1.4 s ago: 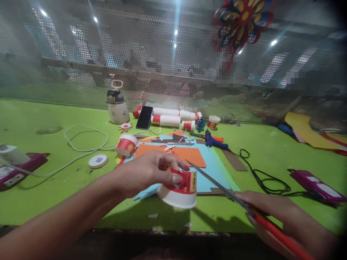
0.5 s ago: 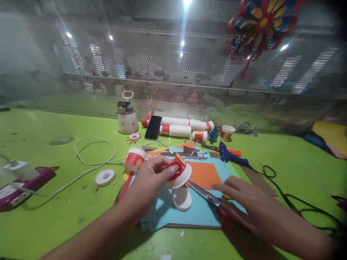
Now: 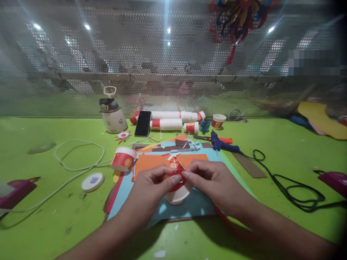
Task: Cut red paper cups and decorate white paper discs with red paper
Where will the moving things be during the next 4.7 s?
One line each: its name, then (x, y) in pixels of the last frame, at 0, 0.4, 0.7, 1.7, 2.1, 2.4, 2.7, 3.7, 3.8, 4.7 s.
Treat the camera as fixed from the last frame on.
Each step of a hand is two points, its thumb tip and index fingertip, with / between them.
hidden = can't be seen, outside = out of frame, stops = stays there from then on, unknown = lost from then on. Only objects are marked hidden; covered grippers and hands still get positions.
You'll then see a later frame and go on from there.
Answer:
cut-up red and white paper cup: (176, 183) (166, 149) (182, 142) stops
red paper hexagon: hidden (193, 164) (195, 163) (175, 173) (175, 176) (184, 232) (184, 239) stops
red paper hexagon: hidden (194, 164) (196, 163) (186, 174) (187, 172) (188, 173) (188, 174) (183, 175) (183, 177) (185, 180)
left hand: (185, 177)/(183, 178) (167, 142)/(167, 139) (168, 143)/(163, 142) (177, 167)/(178, 180) (175, 176)/(178, 190) (188, 236)/(181, 255) (183, 227)/(177, 238) (183, 179)/(184, 177) (184, 178)/(182, 181) (179, 189)/(184, 188)
right hand: (182, 173)/(186, 185) (195, 162)/(202, 174) (197, 161)/(203, 174) (187, 170)/(190, 178) (190, 169)/(190, 176) (190, 173)/(193, 176) (190, 174)/(193, 178) (185, 173)/(185, 181) (184, 174)/(186, 184) (186, 178)/(189, 181)

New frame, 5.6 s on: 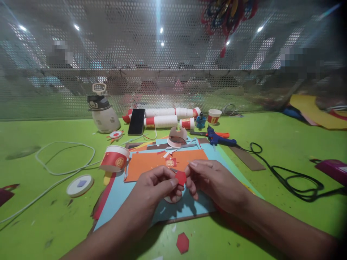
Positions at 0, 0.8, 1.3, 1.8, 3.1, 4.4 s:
scissors with red and yellow handles: (242, 187) (242, 187) (242, 187) (209, 190) (220, 185) (219, 186)
red paper hexagon: (181, 178) (178, 174) (171, 169) (165, 165) (165, 166) (167, 170)
left hand: (180, 180)/(178, 185) (175, 169)/(184, 184) (176, 169)/(169, 176) (170, 165)/(166, 169) (176, 161)/(167, 172) (176, 166)/(169, 176)
right hand: (188, 161)/(185, 179) (181, 172)/(185, 182) (201, 175)/(202, 182) (227, 204)/(209, 190) (228, 206)/(211, 186) (232, 209)/(210, 187)

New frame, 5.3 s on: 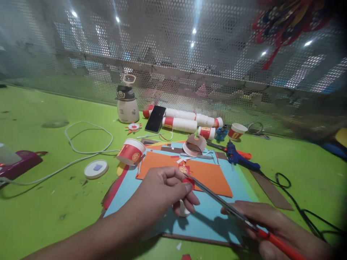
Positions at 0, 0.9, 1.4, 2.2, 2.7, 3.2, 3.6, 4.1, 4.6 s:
scissors with red and yellow handles: (241, 217) (243, 219) (240, 217) (228, 196) (224, 196) (213, 185) stops
red paper hexagon: (188, 184) (189, 185) (189, 185) (188, 174) (189, 175) (204, 199) (208, 204) (212, 209) (212, 213)
left hand: (200, 183)/(190, 191) (201, 185)/(189, 190) (200, 184)/(188, 190) (190, 172)/(183, 178) (190, 173)/(184, 182) (209, 198)/(200, 202) (200, 204)/(206, 209) (215, 223)/(214, 198) (219, 229)/(221, 210)
right hand: (254, 256)/(222, 212) (253, 258)/(226, 230) (252, 256)/(228, 232) (226, 207)/(220, 197) (236, 211)/(226, 198) (213, 199)/(213, 207) (214, 205)/(212, 212) (217, 209)/(220, 217) (217, 211)/(221, 221)

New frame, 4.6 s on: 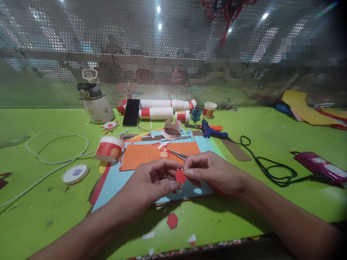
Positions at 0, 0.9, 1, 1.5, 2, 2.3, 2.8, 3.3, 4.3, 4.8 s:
red paper hexagon: (181, 176) (173, 166) (173, 167) (176, 166) (176, 169) (176, 173) (174, 170) (176, 170) (176, 170) (166, 176)
left hand: (183, 184)/(186, 171) (176, 165)/(173, 160) (177, 167)/(173, 161) (178, 170)/(176, 162) (174, 164)/(176, 166) (178, 168)/(173, 172) (176, 166)/(173, 170) (178, 166)/(174, 173) (174, 165)/(171, 172) (161, 188)/(162, 164)
right hand: (183, 173)/(189, 179) (174, 173)/(180, 177) (175, 173)/(181, 176) (180, 170)/(183, 174) (179, 170)/(184, 176) (179, 170)/(182, 176) (176, 173)/(180, 174) (179, 168)/(181, 173) (178, 166)/(183, 174) (168, 171)/(172, 178)

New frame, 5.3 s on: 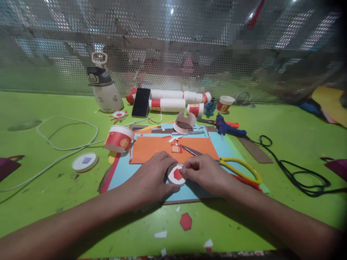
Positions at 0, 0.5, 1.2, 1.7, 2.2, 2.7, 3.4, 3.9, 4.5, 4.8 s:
left hand: (176, 185)/(179, 172) (177, 185)/(180, 173) (179, 186)/(180, 173) (175, 186)/(176, 160) (176, 184)/(178, 153) (174, 183)/(179, 154) (176, 183)/(179, 152) (177, 183)/(179, 151) (177, 184)/(181, 153) (174, 180)/(182, 155)
right hand: (183, 172)/(186, 179) (190, 166)/(190, 172) (193, 172)/(189, 178) (192, 173)/(187, 178) (186, 174)/(185, 177) (180, 178)/(182, 181) (189, 167)/(186, 172) (190, 164)/(187, 167) (191, 170)/(187, 172) (184, 175)/(185, 179)

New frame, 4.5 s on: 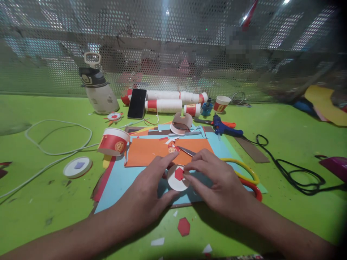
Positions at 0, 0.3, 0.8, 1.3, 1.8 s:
left hand: (174, 187)/(178, 156) (171, 184)/(179, 158) (179, 191)/(182, 162) (179, 192)/(179, 157) (177, 191)/(177, 157)
right hand: (188, 173)/(184, 175) (181, 178)/(182, 182) (185, 176)/(181, 179) (192, 171)/(190, 177) (196, 188)/(186, 191)

